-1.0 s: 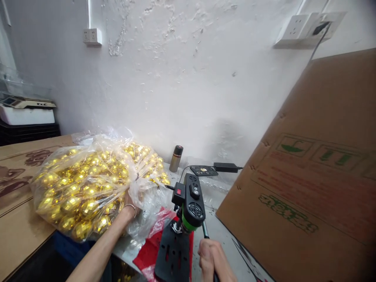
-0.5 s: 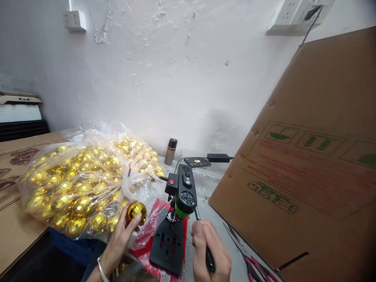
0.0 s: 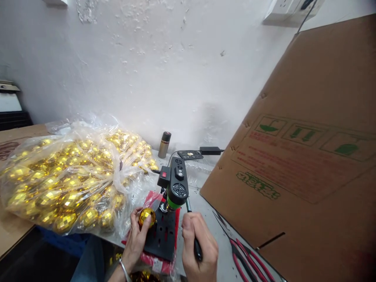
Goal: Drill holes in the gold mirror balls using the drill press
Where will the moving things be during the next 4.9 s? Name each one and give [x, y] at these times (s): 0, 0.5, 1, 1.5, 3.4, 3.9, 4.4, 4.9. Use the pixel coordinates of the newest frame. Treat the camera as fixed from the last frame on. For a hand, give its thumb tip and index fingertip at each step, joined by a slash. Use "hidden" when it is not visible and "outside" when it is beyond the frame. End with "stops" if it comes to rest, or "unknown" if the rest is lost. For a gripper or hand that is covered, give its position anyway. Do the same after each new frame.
gold mirror ball: [146, 217] [160, 226] [164, 229] [165, 228] hidden hidden hidden hidden
gold mirror ball: hidden hidden hidden hidden hidden hidden [137, 214] [149, 224]

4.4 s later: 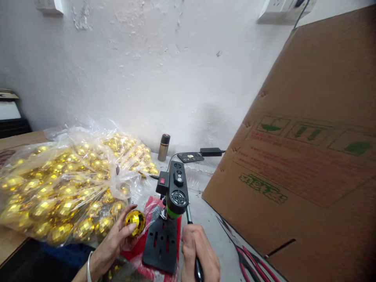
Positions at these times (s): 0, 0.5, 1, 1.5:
gold mirror ball: [135, 222] [148, 232] [157, 232] [154, 233]
black drill press lever handle: [196, 257] [200, 250] stops
left hand: [135, 220]/[137, 208] [152, 230]/[149, 221] [162, 242]/[160, 222] [161, 236]/[157, 222]
right hand: [187, 231]/[179, 250] [191, 224]/[186, 247] [189, 228]/[183, 248] [189, 228]/[183, 246]

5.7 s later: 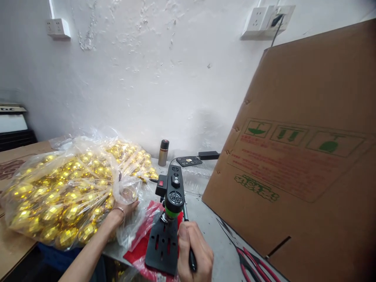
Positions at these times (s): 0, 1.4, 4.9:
gold mirror ball: [128, 195] [166, 241] hidden
left hand: [140, 191]/[137, 195] [169, 251]/[168, 228] unknown

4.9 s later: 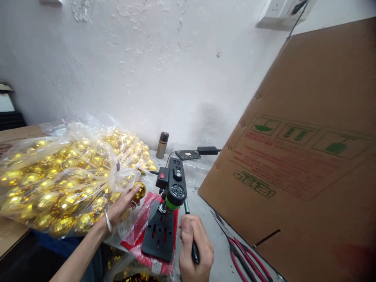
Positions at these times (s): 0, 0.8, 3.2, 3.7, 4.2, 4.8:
gold mirror ball: hidden [154, 223] [172, 229] [168, 229] [167, 228] outside
black drill press lever handle: [193, 243] [198, 240] hidden [203, 242] [188, 254] [212, 232]

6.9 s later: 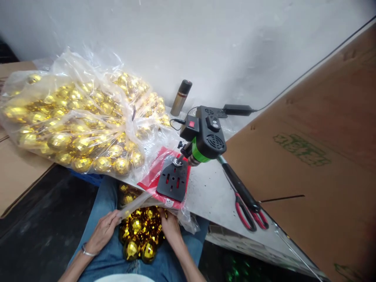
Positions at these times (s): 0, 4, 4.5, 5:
left hand: [121, 213]/[122, 220] [114, 219]/[120, 210] [110, 218]/[115, 221] [99, 225]/[107, 227]
right hand: [159, 213]/[162, 204] [176, 238]/[180, 235] [179, 243]/[181, 234] [198, 242]/[196, 240]

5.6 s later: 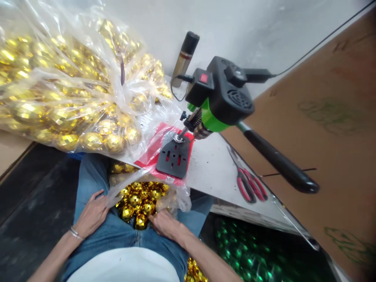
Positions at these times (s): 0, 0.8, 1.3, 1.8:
left hand: [107, 202]/[117, 201] [104, 196]/[100, 208] [80, 254]/[91, 242] [103, 246]/[105, 215]
right hand: [151, 227]/[151, 224] [170, 225]/[173, 232] [189, 246]/[189, 253] unknown

